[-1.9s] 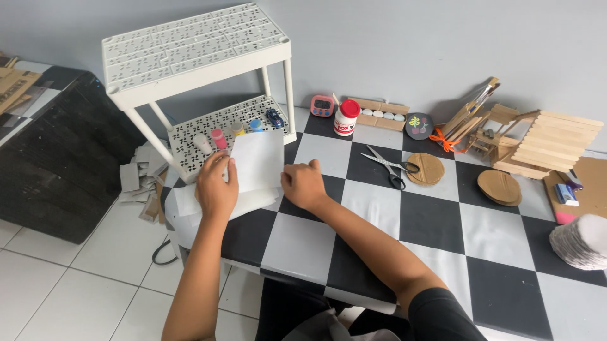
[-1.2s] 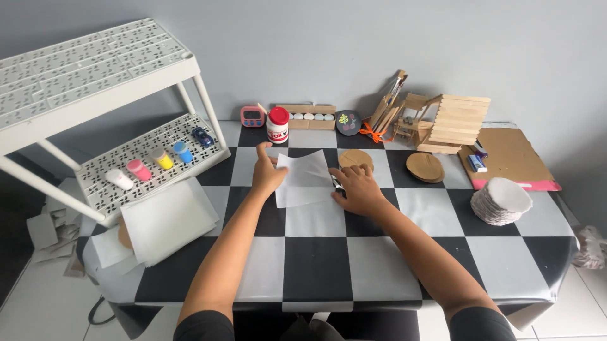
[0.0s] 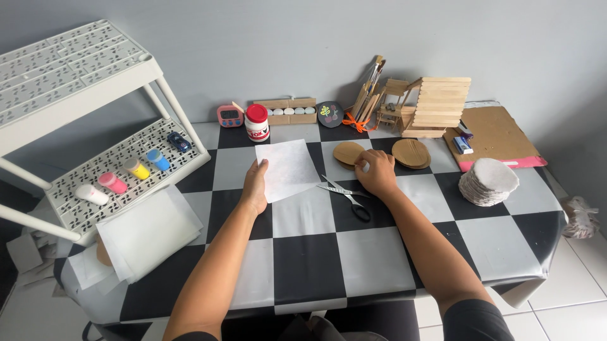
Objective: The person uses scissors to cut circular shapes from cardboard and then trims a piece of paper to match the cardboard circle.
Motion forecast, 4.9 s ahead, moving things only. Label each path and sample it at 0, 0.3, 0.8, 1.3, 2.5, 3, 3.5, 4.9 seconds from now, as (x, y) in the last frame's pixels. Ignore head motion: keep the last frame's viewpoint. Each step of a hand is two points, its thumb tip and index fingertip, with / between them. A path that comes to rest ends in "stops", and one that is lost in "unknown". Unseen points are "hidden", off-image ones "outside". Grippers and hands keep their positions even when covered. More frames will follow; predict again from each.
white paper sheet: (287, 170) (288, 168) (288, 167) (290, 168) (307, 171) (313, 175) (314, 174) (279, 155)
brown cardboard circle: (349, 153) (356, 155) (361, 155) (413, 145) (307, 173) (311, 177) (312, 177) (278, 156)
black-handled scissors: (346, 194) (346, 194) (346, 194) (346, 194) (346, 194) (346, 194) (346, 194) (336, 183)
left hand: (266, 157)/(268, 153) (270, 154)/(265, 150) (275, 155)/(273, 152) (276, 157)/(278, 156) (305, 178)/(297, 165) (313, 181)/(308, 168) (312, 178)/(308, 171) (280, 153)/(270, 155)
right hand: (359, 168)/(358, 165) (364, 167)/(365, 166) (356, 171)/(366, 145) (420, 146)/(434, 133) (324, 185)/(319, 172) (327, 179)/(330, 164) (328, 173)/(330, 164) (355, 201)/(348, 180)

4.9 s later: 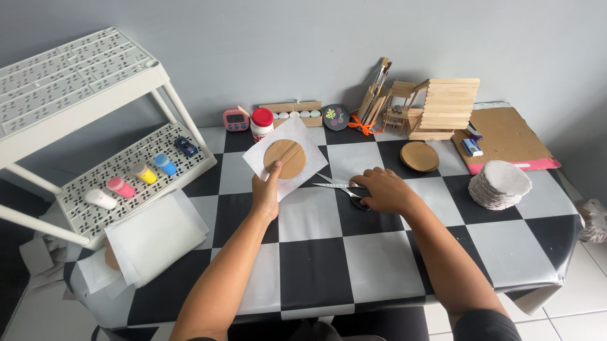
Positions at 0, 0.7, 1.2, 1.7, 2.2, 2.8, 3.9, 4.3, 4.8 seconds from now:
white paper sheet: (285, 157) (262, 150) (287, 160) (294, 162) (292, 161) (291, 160) (281, 155) (279, 153) (288, 156)
brown cardboard circle: (285, 158) (261, 152) (287, 161) (294, 163) (292, 162) (291, 161) (281, 156) (279, 154) (288, 158)
black-handled scissors: (343, 187) (333, 170) (316, 186) (325, 182) (323, 178) (323, 179) (318, 181) (319, 181) (323, 177)
left hand: (286, 156)/(276, 158) (257, 153)/(252, 159) (286, 158)/(277, 168) (296, 166)/(286, 167) (292, 166)/(284, 167) (292, 163)/(284, 166) (281, 157)/(271, 161) (281, 149)/(268, 155) (292, 155)/(281, 156)
right hand: (362, 203)/(355, 183) (341, 194)/(337, 173) (323, 200)/(310, 197) (329, 193)/(316, 187) (324, 195)/(315, 193) (321, 196)/(316, 192) (315, 202)/(315, 192) (315, 202)/(315, 191) (321, 195)/(319, 189)

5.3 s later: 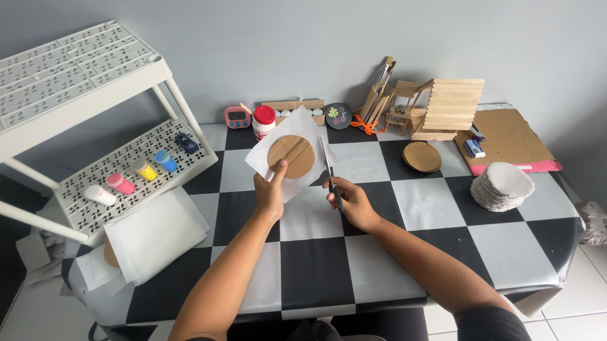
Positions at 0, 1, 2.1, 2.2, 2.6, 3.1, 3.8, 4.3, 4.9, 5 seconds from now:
white paper sheet: (290, 155) (285, 157) (284, 160) (286, 163) (293, 171) (290, 171) (293, 185) (294, 186) (288, 190) (287, 192)
brown cardboard circle: (291, 156) (286, 159) (284, 162) (286, 165) (293, 172) (289, 172) (293, 186) (294, 187) (289, 192) (288, 194)
left hand: (291, 157)/(284, 155) (285, 157)/(280, 155) (282, 158)/(278, 155) (284, 162)/(281, 158) (291, 169)/(289, 165) (287, 169)/(286, 167) (290, 183)/(289, 183) (290, 183)/(291, 183) (286, 188)/(288, 186) (285, 190)/(285, 188)
right hand: (323, 194)/(322, 187) (325, 197)/(324, 190) (326, 199)/(324, 187) (326, 199)/(324, 190) (328, 197)/(325, 191) (328, 199)/(325, 187) (332, 202)/(330, 189) (331, 203)/(329, 192) (334, 205)/(331, 194) (335, 207)/(332, 197)

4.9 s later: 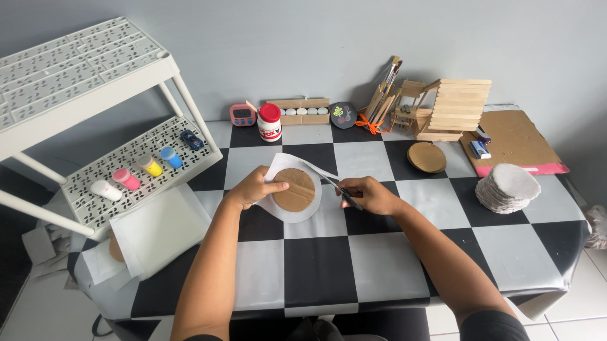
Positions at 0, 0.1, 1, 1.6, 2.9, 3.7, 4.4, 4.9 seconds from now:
white paper sheet: (292, 188) (291, 190) (297, 204) (292, 215) (331, 169) (265, 142) (302, 157) (303, 160)
brown cardboard circle: (293, 189) (292, 192) (298, 207) (293, 216) (332, 171) (268, 146) (301, 161) (303, 165)
black-handled scissors: (337, 187) (336, 186) (337, 195) (337, 201) (367, 161) (324, 188) (336, 176) (339, 175)
left hand: (290, 186)/(292, 184) (290, 188)/(290, 186) (296, 202)/(298, 197) (293, 212)/(296, 206) (319, 173)/(326, 165) (271, 151)/(255, 143) (300, 165)/(291, 152) (300, 169)/(295, 155)
right hand: (338, 203)/(335, 193) (339, 206)/(336, 196) (339, 211)/(335, 203) (345, 218)/(339, 208) (345, 178)/(359, 168) (333, 200)/(327, 213) (341, 187)/(330, 193) (344, 186)/(332, 190)

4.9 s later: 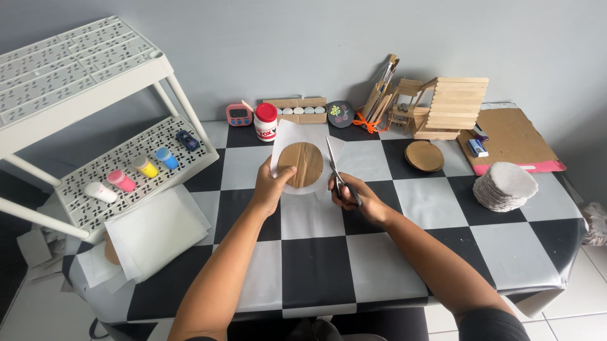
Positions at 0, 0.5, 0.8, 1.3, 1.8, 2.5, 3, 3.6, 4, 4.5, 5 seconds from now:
white paper sheet: (301, 160) (305, 165) (303, 164) (297, 164) (289, 167) (295, 181) (293, 177) (288, 168) (289, 166) (296, 172) (300, 172)
brown cardboard circle: (301, 165) (305, 170) (303, 168) (297, 168) (289, 171) (295, 184) (293, 180) (288, 169) (289, 167) (297, 173) (301, 173)
left hand: (297, 168)/(292, 155) (303, 173)/(301, 159) (300, 171)/(298, 159) (295, 170)/(294, 158) (286, 174)/(288, 161) (288, 186)/(294, 174) (286, 181)/(288, 167) (287, 166)/(280, 152) (290, 161)/(283, 153) (297, 165)/(290, 162) (298, 167)/(291, 167)
right hand: (342, 186)/(330, 189) (338, 187)/(330, 189) (334, 188)/(329, 186) (330, 192)/(328, 187) (329, 198)/(327, 193) (330, 198)/(329, 196) (336, 197)/(334, 193) stops

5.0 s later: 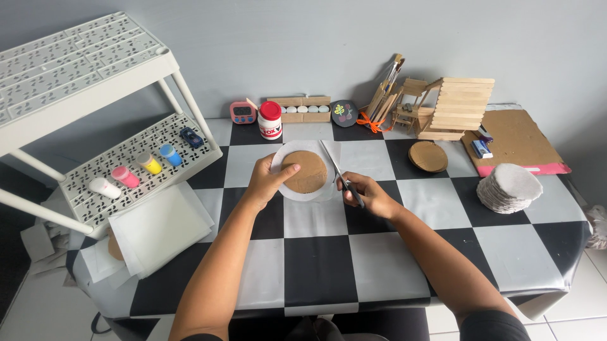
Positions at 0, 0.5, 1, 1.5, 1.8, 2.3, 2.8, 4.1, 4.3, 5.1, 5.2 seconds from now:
white paper sheet: (303, 170) (299, 169) (301, 179) (299, 179) (296, 180) (297, 185) (296, 185) (250, 184) (241, 184) stops
brown cardboard circle: (304, 171) (299, 169) (301, 180) (299, 180) (296, 182) (297, 186) (296, 186) (251, 184) (241, 183) stops
black-handled scissors: (341, 176) (340, 176) (342, 179) (341, 181) (341, 181) (341, 183) (340, 184) (309, 224) stops
white paper offcut with round hole: hidden hidden hidden hidden hidden hidden hidden (320, 170) (320, 170) (306, 155) (309, 157)
left hand: (302, 165)/(294, 166) (296, 162)/(288, 166) (304, 171)/(296, 172) (299, 171)/(294, 171) (297, 172)/(293, 170) (298, 177)/(294, 175) (297, 178)/(293, 176) (239, 172)/(233, 150) (301, 188)/(292, 161) (295, 166)/(294, 144) (300, 171)/(298, 149)
right hand: (341, 192)/(339, 193) (340, 194)/(338, 191) (342, 198)/(341, 196) (342, 197)/(340, 193) (343, 198)/(341, 195) (342, 201)/(341, 197) (341, 201)/(341, 197) (319, 225)/(314, 221) (323, 198)/(326, 175) (323, 169)/(321, 170) (323, 169)/(323, 170)

